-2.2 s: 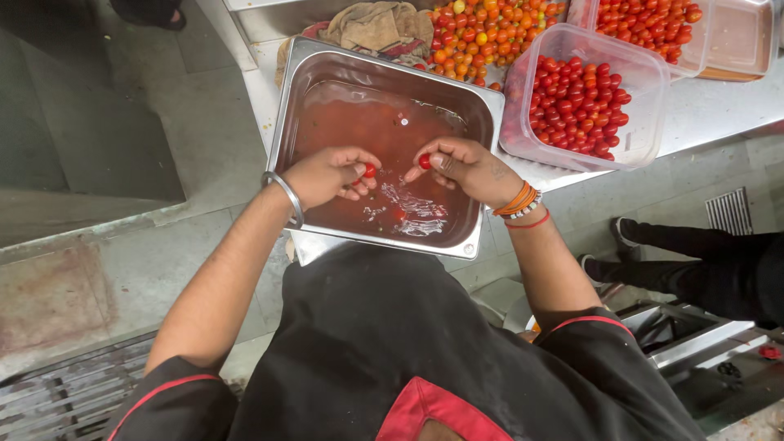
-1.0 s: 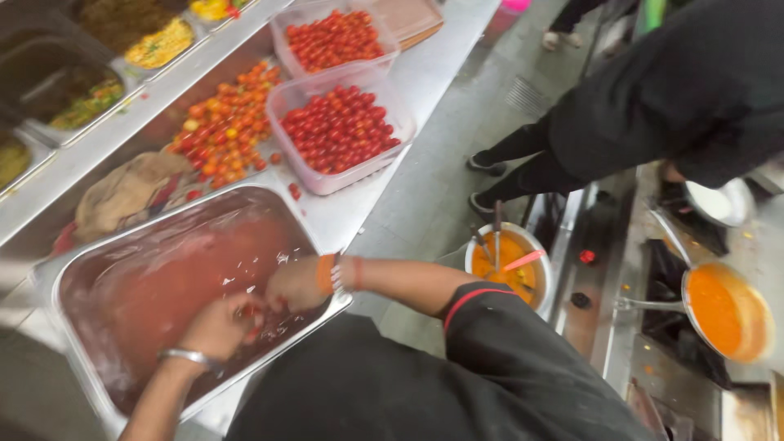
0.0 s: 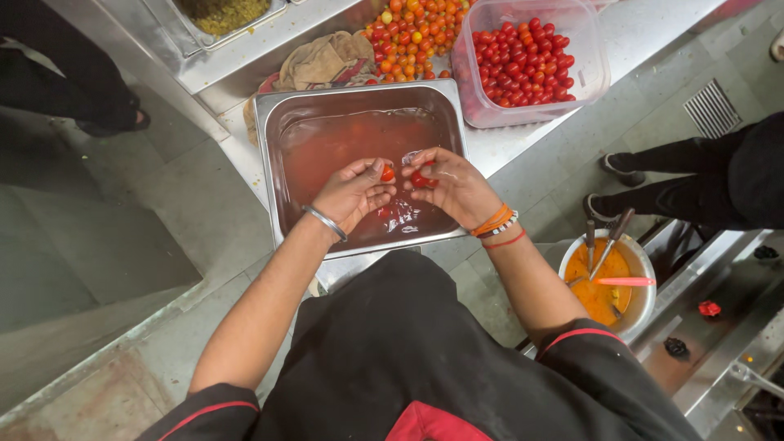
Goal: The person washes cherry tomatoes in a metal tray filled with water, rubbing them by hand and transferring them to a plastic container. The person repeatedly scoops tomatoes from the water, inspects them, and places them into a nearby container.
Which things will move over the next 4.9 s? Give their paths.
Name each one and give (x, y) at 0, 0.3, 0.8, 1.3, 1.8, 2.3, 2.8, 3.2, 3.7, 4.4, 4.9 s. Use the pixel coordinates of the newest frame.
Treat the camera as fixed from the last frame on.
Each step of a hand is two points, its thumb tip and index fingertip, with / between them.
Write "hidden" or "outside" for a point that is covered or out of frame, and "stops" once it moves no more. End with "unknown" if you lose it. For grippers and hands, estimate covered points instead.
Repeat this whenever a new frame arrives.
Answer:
few red cherry tomatoes: (421, 179) (416, 169) (412, 167) (408, 165) (403, 158) (396, 160) (388, 162) (398, 150) (365, 181) (550, 69) hidden
red cherry tomato: (387, 173) (386, 178) (327, 186) (343, 190) (362, 194) (344, 177) (347, 166) (343, 171) hidden hidden hidden
left hand: (377, 163)/(389, 166) (378, 168)/(389, 170) (319, 180)/(323, 187) (344, 179)/(341, 166) (364, 179)/(363, 175) (346, 163)/(346, 159) (338, 164)/(342, 158) (332, 162)/(336, 158) (373, 175)/(373, 159) (351, 161)/(339, 145) (333, 165)/(318, 147)
right hand: (428, 169)/(418, 160) (401, 178)/(394, 170) (364, 191)/(360, 189) (421, 150)/(400, 151) (401, 169)/(392, 159) (389, 186)/(387, 167) (395, 146)/(385, 149) (405, 139)/(383, 140) (362, 161)/(353, 164) (573, 52)/(568, 41) (351, 184)/(360, 157)

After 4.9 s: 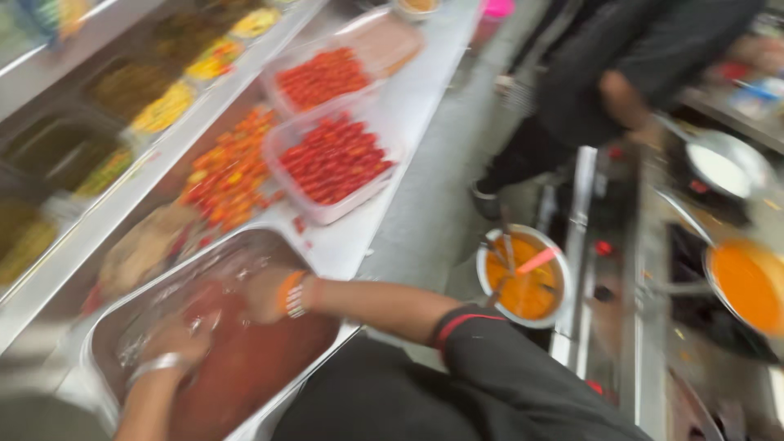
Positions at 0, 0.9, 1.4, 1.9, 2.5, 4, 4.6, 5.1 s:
handful of red and orange cherry tomatoes: hidden (270, 343) (275, 343) (261, 339) (229, 337) (214, 309) (222, 305) (209, 311)
left hand: (217, 315)/(199, 305) (204, 313)/(177, 310) (173, 304)/(172, 303) unknown
right hand: (238, 324)/(238, 294) (232, 343)/(230, 319) (255, 348)/(258, 330) (225, 331)/(226, 345) (209, 307)/(209, 304) (263, 267)/(239, 264) (268, 279)/(251, 266) (290, 261)/(276, 252)

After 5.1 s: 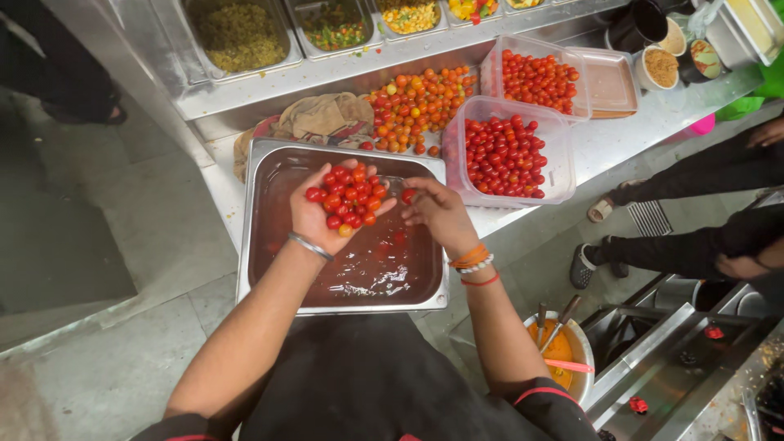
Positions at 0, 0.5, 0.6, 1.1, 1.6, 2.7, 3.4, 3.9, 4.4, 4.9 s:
handful of red and orange cherry tomatoes: (349, 196) (344, 190) (346, 191) (341, 191) (346, 192) (338, 190) (332, 188) (338, 190) stops
few red cherry tomatoes: hidden hidden hidden (408, 201) (406, 207) (375, 229) (383, 215) (390, 203) (381, 213) (373, 222)
left hand: (326, 166)/(352, 165) (319, 163)/(344, 162) (321, 164)/(346, 163) (317, 163)/(344, 163) (320, 165)/(347, 164) (311, 168)/(336, 164) stops
right hand: (417, 202)/(409, 187) (404, 209)/(401, 200) (405, 205)/(404, 194) (411, 211)/(410, 194) (413, 207)/(405, 196) (350, 226)/(358, 222) (325, 212)/(321, 194) (397, 187)/(381, 187) (340, 204)/(342, 193) (359, 225)/(361, 209)

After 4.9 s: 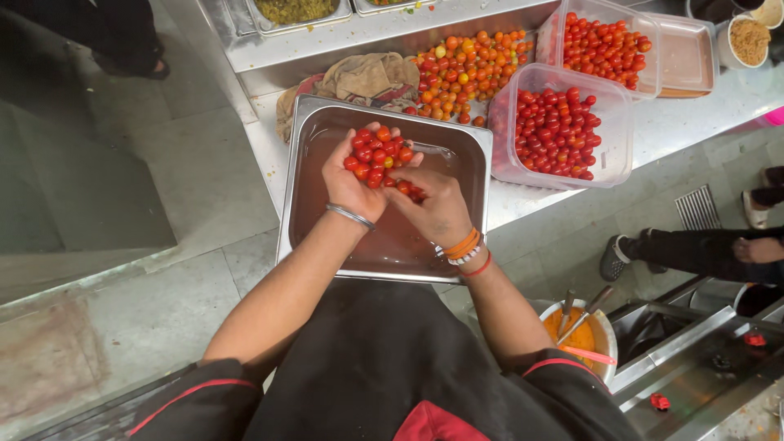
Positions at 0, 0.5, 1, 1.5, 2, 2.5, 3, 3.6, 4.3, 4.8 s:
handful of red and orange cherry tomatoes: (376, 156) (381, 156) (384, 160) (389, 163) (391, 169) (393, 177) (398, 172) (386, 165) (382, 161) (375, 160)
few red cherry tomatoes: (410, 190) (434, 171) (572, 116) hidden hidden hidden hidden hidden hidden hidden
left hand: (352, 131)/(379, 128) (356, 131)/(382, 126) (365, 137)/(386, 129) (371, 139)/(397, 133) (378, 141)/(404, 138) (386, 142)/(410, 144) (385, 139)/(410, 144) (369, 135)/(392, 136) (364, 130)/(389, 132) (363, 133)/(390, 130)
right hand: (396, 192)/(399, 176) (415, 167)/(423, 155) (553, 112)/(566, 97) (415, 139)/(406, 124) (416, 150)/(409, 147) (400, 176)/(400, 158) (466, 143)/(450, 156) (461, 132)/(446, 143) (480, 95)/(459, 102) (384, 176)/(384, 159)

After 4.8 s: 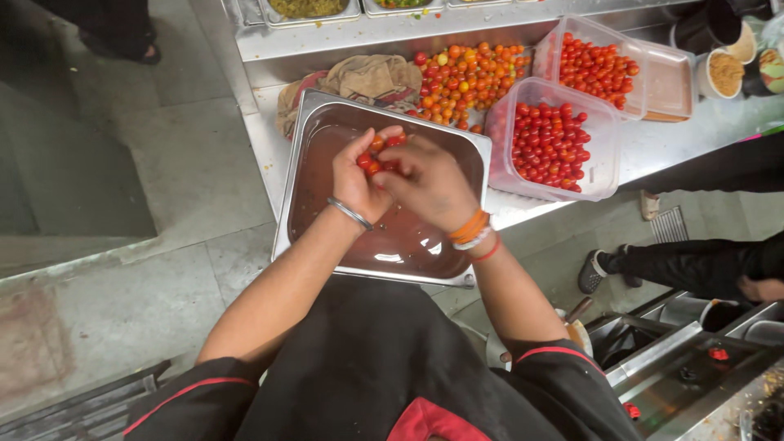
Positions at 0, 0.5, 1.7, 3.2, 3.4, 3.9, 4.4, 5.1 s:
handful of red and orange cherry tomatoes: (377, 157) (385, 158) (386, 151) (383, 158) (388, 160) (390, 166) (380, 170) (392, 166)
few red cherry tomatoes: hidden (430, 159) hidden (423, 156) (455, 150) (454, 148) (461, 153) (470, 159)
right hand: (388, 172)/(389, 156) (448, 144)/(425, 148) (366, 179)/(361, 160) (426, 152)/(412, 140) (431, 150)/(427, 137) (455, 139)/(443, 128) (387, 158)/(395, 152) (481, 139)/(462, 143)

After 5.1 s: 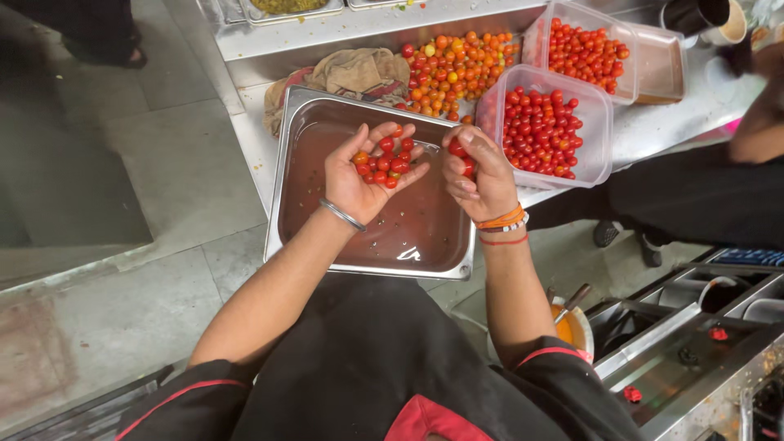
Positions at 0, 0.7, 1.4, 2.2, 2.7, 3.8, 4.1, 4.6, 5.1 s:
handful of red and orange cherry tomatoes: (383, 163) (382, 170) (374, 168) (373, 171) (373, 167) (369, 167) (367, 162) (380, 169) (381, 170)
few red cherry tomatoes: (462, 153) (455, 143) (484, 146) hidden hidden hidden hidden hidden hidden
left hand: (360, 126)/(391, 126) (358, 125)/(397, 123) (356, 129)/(387, 124) (359, 129)/(396, 119) (359, 131)/(397, 115) (347, 122)/(388, 105) (346, 123)/(385, 105) (362, 128)/(399, 118) (365, 133)/(379, 153)
right hand: (472, 132)/(453, 137) (452, 122)/(442, 124) (490, 131)/(479, 127) (394, 167)/(379, 142) (386, 175)/(384, 150) (371, 186)/(377, 155) (378, 183)/(383, 163) (408, 151)/(417, 146) (426, 146)/(423, 134)

